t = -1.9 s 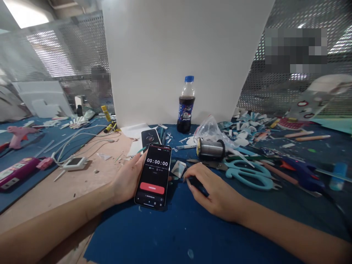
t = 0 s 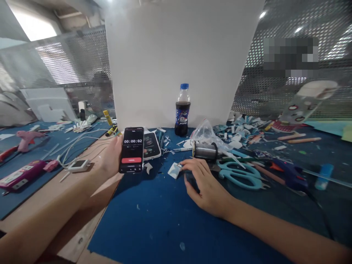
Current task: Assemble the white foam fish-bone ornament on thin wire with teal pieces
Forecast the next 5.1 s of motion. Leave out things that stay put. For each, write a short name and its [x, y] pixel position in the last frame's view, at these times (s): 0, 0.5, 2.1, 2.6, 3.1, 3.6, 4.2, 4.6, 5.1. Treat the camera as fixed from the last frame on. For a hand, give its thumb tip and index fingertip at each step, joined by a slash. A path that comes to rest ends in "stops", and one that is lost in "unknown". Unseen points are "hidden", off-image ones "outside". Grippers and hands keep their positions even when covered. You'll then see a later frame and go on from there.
black smartphone with timer screen: [132, 150] [121, 139] [125, 146] stops
black spool of silver wire: [205, 151] [205, 151] [205, 151] [203, 152] [207, 148] [211, 148] [208, 150] [213, 138] [225, 143]
left hand: [119, 135]/[133, 130] [123, 122]/[129, 133] [143, 135]/[129, 134] [187, 186]/[187, 163] [178, 185]/[185, 173] [175, 171]/[179, 158] [185, 131]/[186, 129] [197, 146]/[198, 148] [176, 168]/[175, 174]
right hand: [188, 179]/[180, 172] [190, 181]/[183, 173] [189, 182]/[184, 174] [195, 158]/[211, 140] [203, 153]/[209, 139] [208, 150]/[214, 140] [213, 151]/[213, 136] [230, 134]/[224, 128] [233, 128]/[231, 135]

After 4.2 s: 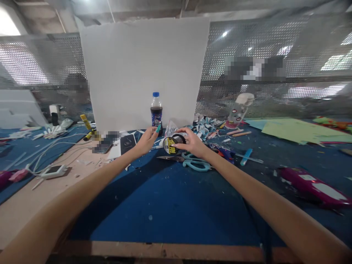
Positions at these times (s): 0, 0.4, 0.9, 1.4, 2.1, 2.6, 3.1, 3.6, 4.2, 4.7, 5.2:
black spool of silver wire: [174, 144] [175, 135] [187, 138] [178, 144] [180, 143] [158, 153] [153, 157] [169, 164] [153, 168] [153, 168] [151, 171]
light blue scissors: [190, 161] [190, 161] [190, 161] [190, 161] [190, 161] [190, 161] [190, 161] [190, 161] [174, 159] [187, 154] [193, 158]
left hand: [157, 130]/[159, 129] [164, 142]/[167, 143] [148, 160]/[148, 165] [138, 162]/[141, 167] [136, 160]/[139, 165] [138, 161]/[140, 166] [137, 161]/[140, 166] [137, 159]/[140, 165] [138, 163]/[137, 170] [142, 168]/[139, 175] [141, 167]/[137, 174]
right hand: [174, 144]/[176, 134] [182, 131]/[181, 127] [191, 126]/[190, 132] [174, 138]/[181, 139] [184, 153]/[175, 139] [162, 166]/[157, 146] [152, 165]/[157, 151] [168, 178]/[157, 149] [172, 163]/[169, 158] [178, 149]/[178, 146] [148, 187]/[149, 157]

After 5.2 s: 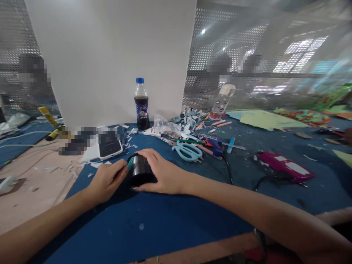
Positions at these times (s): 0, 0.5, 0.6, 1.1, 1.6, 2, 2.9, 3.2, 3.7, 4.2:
black spool of silver wire: [140, 169] [148, 168] [148, 168] [148, 168] [166, 164] [175, 162] [172, 162] [178, 163] [172, 165] hidden
left hand: [126, 166]/[123, 175] [129, 172]/[132, 177] [129, 172]/[133, 178] [131, 174]/[135, 179] [121, 161]/[125, 168] [120, 157]/[123, 166] [119, 154]/[121, 165] [120, 154]/[122, 165] [119, 154]/[121, 165] [128, 159]/[123, 173]

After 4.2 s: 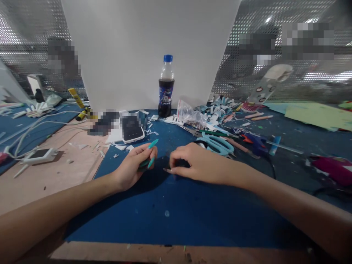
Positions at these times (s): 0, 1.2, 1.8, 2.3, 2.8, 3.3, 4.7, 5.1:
light blue scissors: [213, 142] [213, 142] [213, 142] [213, 142] [211, 143] [208, 144] hidden [203, 196]
left hand: [156, 148]/[150, 162] [156, 142]/[148, 157] [154, 139]/[147, 153] [151, 138]/[145, 149] [149, 138]/[141, 147] [148, 138]/[140, 148] [143, 134]/[132, 143] [141, 133]/[132, 143]
right hand: [169, 174]/[172, 174] [171, 161]/[166, 171] [172, 161]/[168, 171] [214, 137]/[214, 127] unknown

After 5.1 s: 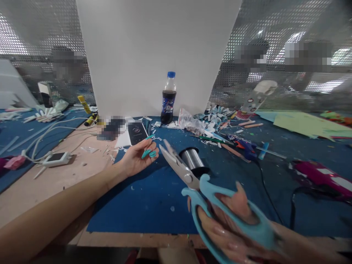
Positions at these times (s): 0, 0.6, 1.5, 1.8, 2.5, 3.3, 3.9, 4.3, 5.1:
black spool of silver wire: [193, 161] [193, 161] [193, 161] [193, 161] [193, 161] [193, 161] [193, 161] [206, 161] [145, 117]
light blue scissors: [203, 192] [186, 190] [184, 184] [183, 184] [183, 184] [205, 174] [227, 152] stops
left hand: [151, 140]/[144, 149] [152, 141]/[144, 150] [152, 141]/[143, 150] [153, 142]/[143, 151] [152, 142]/[144, 152] [153, 143]/[144, 152] [153, 143]/[144, 152] [153, 142]/[144, 151] [156, 145]/[149, 154]
right hand: [226, 183]/[217, 228] [193, 179]/[179, 207] [185, 175]/[178, 203] [185, 177]/[178, 199] [183, 177]/[179, 193] [195, 179]/[197, 171] [229, 156]/[226, 147] [214, 187]/[194, 144] [139, 119]/[148, 110]

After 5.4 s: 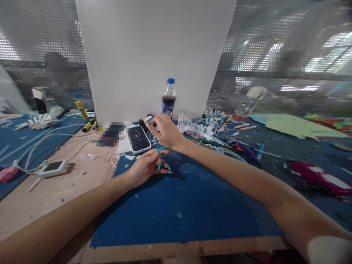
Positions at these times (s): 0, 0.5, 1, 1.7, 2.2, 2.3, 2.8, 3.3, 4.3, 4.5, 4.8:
left hand: [162, 150]/[166, 154] [186, 166]/[176, 175] [198, 158]/[187, 170] [186, 157]/[185, 166] [186, 157]/[183, 166] [183, 161]/[183, 161] [177, 178]/[174, 159] [175, 178]/[174, 159] [175, 178]/[176, 160] [175, 181]/[178, 164] [176, 178]/[176, 161]
right hand: [146, 124]/[151, 126] [178, 169]/[191, 181] [192, 152]/[195, 165] [193, 151]/[201, 135] [189, 160]/[192, 164] [191, 156]/[194, 162] [190, 153]/[197, 163] [188, 154]/[197, 164] stops

